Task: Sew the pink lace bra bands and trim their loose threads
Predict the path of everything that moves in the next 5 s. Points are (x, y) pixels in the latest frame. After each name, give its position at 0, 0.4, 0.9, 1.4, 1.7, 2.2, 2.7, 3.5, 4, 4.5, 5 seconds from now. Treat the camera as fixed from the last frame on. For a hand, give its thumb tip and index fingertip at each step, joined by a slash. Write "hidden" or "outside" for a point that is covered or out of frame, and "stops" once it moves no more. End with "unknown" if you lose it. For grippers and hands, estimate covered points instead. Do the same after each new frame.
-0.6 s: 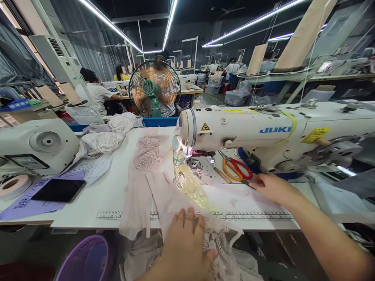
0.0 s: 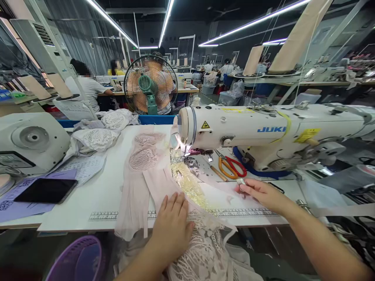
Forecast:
pink lace bra: (199, 238) (200, 235) (215, 238) (195, 237) (191, 232) (182, 227) (179, 227) (181, 225) (182, 225) (183, 225) (184, 228)
small gray metal blade: (241, 182) (229, 191) (238, 198) (199, 210) (186, 208) (158, 186) (156, 186) (159, 184) (165, 186) (172, 190) (171, 189)
left hand: (192, 221)/(189, 202) (193, 220)/(189, 201) (210, 220)/(198, 198) (183, 218)/(178, 201) (180, 218)/(174, 199) (180, 219)/(172, 196) (180, 217)/(172, 198) (178, 216)/(172, 196) stops
right hand: (238, 186)/(239, 194) (228, 194)/(220, 195) (238, 200)/(233, 209) (203, 218)/(197, 214) (196, 214)/(203, 224) (171, 189)/(169, 191) (169, 188)/(169, 193) (169, 188)/(170, 195) (177, 190)/(180, 199) (186, 197)/(185, 204) (181, 194)/(180, 202)

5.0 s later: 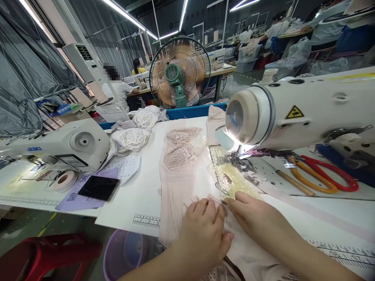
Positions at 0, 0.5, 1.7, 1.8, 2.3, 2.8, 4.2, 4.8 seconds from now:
pink lace bra: (249, 258) (257, 266) (257, 270) (256, 269) (258, 267) (260, 268) (253, 269) (254, 272)
small gray metal blade: (224, 202) (251, 220) (247, 218) (235, 210) (247, 215) (253, 224) (237, 218) (222, 211)
left hand: (233, 233)/(225, 206) (230, 230)/(219, 207) (250, 274)/(237, 218) (248, 273)/(237, 217) (247, 272)/(238, 219) (247, 273)/(237, 220) outside/(243, 221) outside/(245, 220)
right hand: (234, 206)/(233, 216) (259, 222)/(270, 241) (264, 231)/(250, 230) (250, 224)/(238, 222) (265, 227)/(251, 226) (276, 241)/(260, 240) (254, 228)/(245, 233) (238, 221)/(228, 222)

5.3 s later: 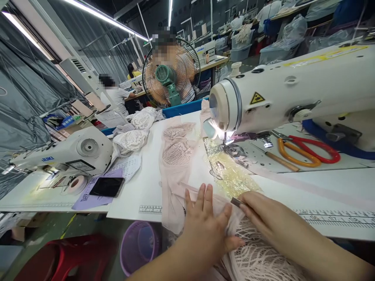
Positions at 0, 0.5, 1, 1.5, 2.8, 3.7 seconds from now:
pink lace bra: (246, 246) (245, 248) (245, 249) (244, 250) (240, 246) (238, 245)
small gray metal blade: (236, 202) (230, 199) (236, 204) (218, 197) (245, 208) (236, 205)
left hand: (246, 244)/(231, 204) (240, 238)/(232, 207) (241, 238)/(234, 208) (240, 237)/(233, 206) (220, 226)/(223, 204) (228, 228)/(229, 208)
right hand: (242, 203)/(246, 216) (238, 201)/(236, 208) (252, 211)/(244, 216) (234, 204)/(226, 207) (249, 211)/(238, 207) (252, 212)/(246, 220)

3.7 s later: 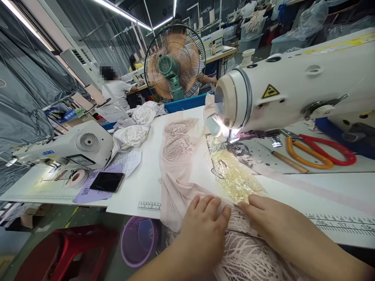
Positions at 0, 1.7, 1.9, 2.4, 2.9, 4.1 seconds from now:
pink lace bra: (237, 246) (260, 256) (267, 258) (272, 257) (276, 260) (288, 268)
small gray metal blade: (237, 205) (259, 210) (255, 209) (266, 215) (257, 214) (286, 224)
left hand: (228, 228)/(230, 208) (245, 236)/(242, 211) (281, 261)/(253, 216) (292, 276)/(257, 219) outside/(262, 218) (281, 280)/(273, 221)
right hand: (254, 214)/(247, 221) (269, 214)/(256, 213) (268, 216)/(255, 215) (291, 227)/(273, 228) (273, 222)/(263, 223) (316, 235)/(294, 235)

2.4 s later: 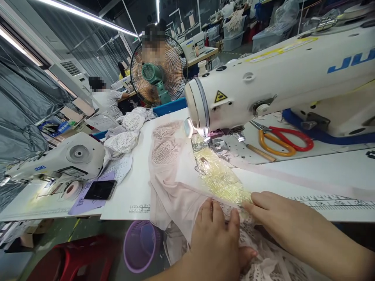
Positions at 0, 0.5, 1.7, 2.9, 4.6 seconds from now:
pink lace bra: (246, 242) (250, 244) (261, 250) (259, 259) (221, 243)
small gray metal blade: (242, 205) (235, 205) (259, 211) hidden hidden
left hand: (262, 257)/(235, 209) (269, 260)/(238, 208) (256, 262)/(249, 209) (251, 263)/(246, 210) (218, 227)/(208, 194)
right hand: (262, 213)/(248, 216) (248, 211)/(240, 213) (283, 217)/(265, 220) unknown

